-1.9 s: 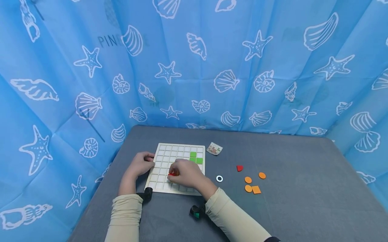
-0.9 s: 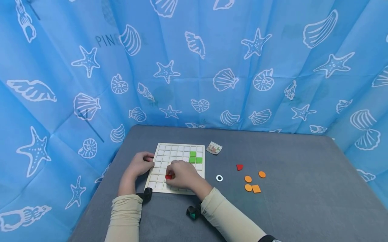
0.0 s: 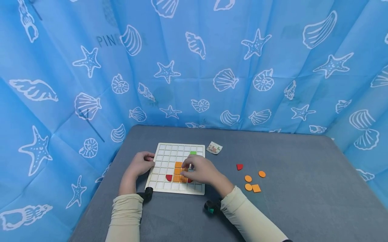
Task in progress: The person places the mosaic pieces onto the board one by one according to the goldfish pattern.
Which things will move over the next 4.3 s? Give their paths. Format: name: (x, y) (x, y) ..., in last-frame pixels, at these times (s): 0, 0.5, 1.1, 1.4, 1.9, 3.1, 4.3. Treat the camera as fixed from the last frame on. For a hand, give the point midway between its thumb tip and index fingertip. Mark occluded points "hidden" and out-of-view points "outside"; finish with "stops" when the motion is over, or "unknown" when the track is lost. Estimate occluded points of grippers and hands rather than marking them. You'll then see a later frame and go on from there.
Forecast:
black and white eye piece: (219, 177) (219, 177) (220, 179) (220, 179) (214, 177) (171, 169) (170, 171)
right hand: (185, 173) (216, 175) (223, 180) (224, 181) (217, 178) (174, 171) (175, 171)

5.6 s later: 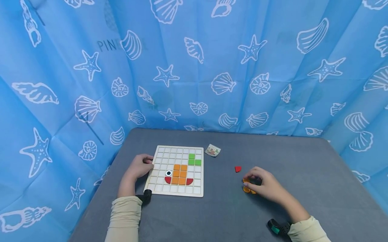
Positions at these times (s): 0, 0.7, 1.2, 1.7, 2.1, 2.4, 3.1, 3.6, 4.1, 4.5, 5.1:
orange square piece: (253, 191) (253, 191) (255, 191) (252, 188) (242, 182) (230, 176) (200, 167) (178, 163) (171, 164) stops
right hand: (247, 182) (254, 190) (256, 193) (254, 188) (243, 183) (230, 179) (202, 169) (180, 165) (172, 165) stops

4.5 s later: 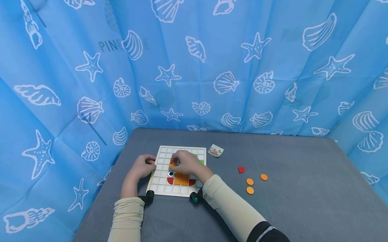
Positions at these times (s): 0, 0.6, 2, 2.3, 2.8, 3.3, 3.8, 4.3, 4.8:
red quarter-circle piece: (241, 169) (241, 169) (241, 169) (241, 169) (241, 171) (240, 171) (239, 170) (237, 167) (233, 164)
right hand: (174, 167) (174, 168) (223, 158) (237, 162) (244, 171) (244, 172) (243, 170) (242, 168) (237, 165)

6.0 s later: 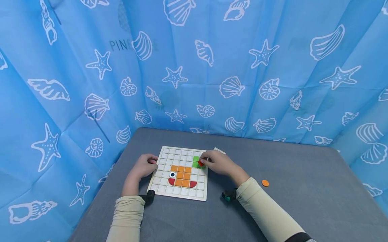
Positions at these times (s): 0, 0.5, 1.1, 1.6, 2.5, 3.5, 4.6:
red quarter-circle piece: (201, 163) (181, 161) (176, 162) stops
right hand: (204, 162) (184, 160) (177, 161) (181, 163) (182, 163) (254, 170) (267, 185)

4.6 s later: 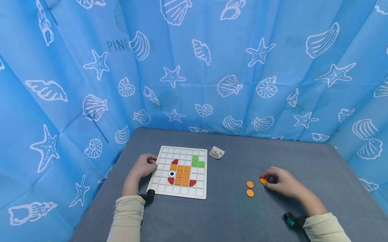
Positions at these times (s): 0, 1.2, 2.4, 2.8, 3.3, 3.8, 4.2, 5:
orange round piece: (264, 180) (192, 168) (164, 179) stops
right hand: (266, 182) (194, 169) (166, 181) (169, 179) (204, 173) (247, 181) (252, 187) (249, 182)

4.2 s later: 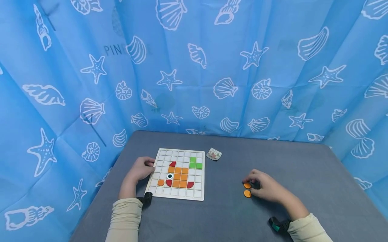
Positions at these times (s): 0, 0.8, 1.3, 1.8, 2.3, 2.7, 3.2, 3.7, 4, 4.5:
orange round piece: (247, 185) (243, 181) (214, 173) (176, 174) (159, 176) stops
right hand: (249, 187) (245, 182) (217, 175) (178, 175) (162, 177) (159, 178) (160, 177) (161, 177) (175, 174) (232, 183)

